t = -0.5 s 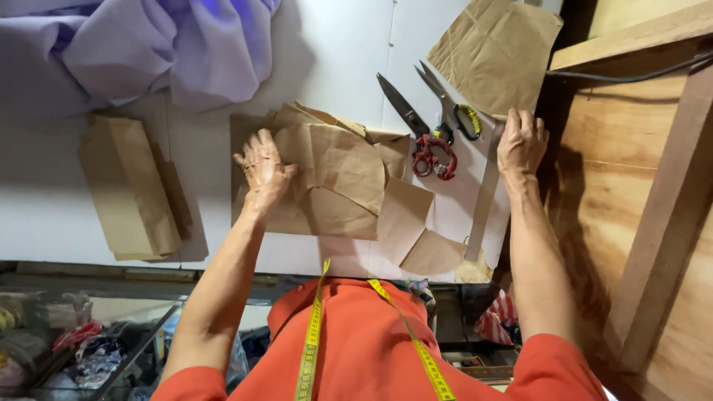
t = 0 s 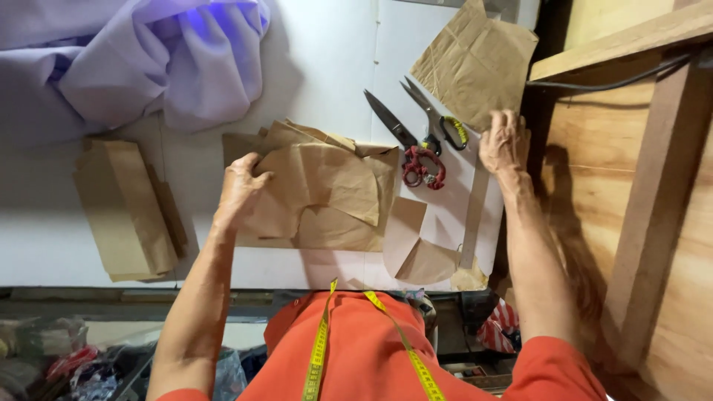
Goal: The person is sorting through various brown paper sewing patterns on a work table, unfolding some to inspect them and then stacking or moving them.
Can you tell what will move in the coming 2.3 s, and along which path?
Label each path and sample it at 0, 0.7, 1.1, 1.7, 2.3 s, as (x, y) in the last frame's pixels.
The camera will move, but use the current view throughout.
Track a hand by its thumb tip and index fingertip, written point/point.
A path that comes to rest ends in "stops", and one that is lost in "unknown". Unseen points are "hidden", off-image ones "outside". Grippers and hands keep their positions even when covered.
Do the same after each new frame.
shield-shaped brown paper pattern: (474, 65) (459, 88) (349, 146) (329, 179) (330, 176)
curved brown paper pattern: (306, 178) (184, 165) stops
long rectangular brown paper pattern: (123, 209) (89, 209) (62, 225) stops
left hand: (272, 178)/(266, 167) (158, 201)/(116, 201) (340, 182)/(333, 169) (315, 196)/(308, 183) (300, 191)/(303, 176)
right hand: (487, 133)/(493, 123) (443, 157)/(441, 167) (345, 223)/(348, 212) (362, 171)/(358, 166) (363, 169)/(352, 165)

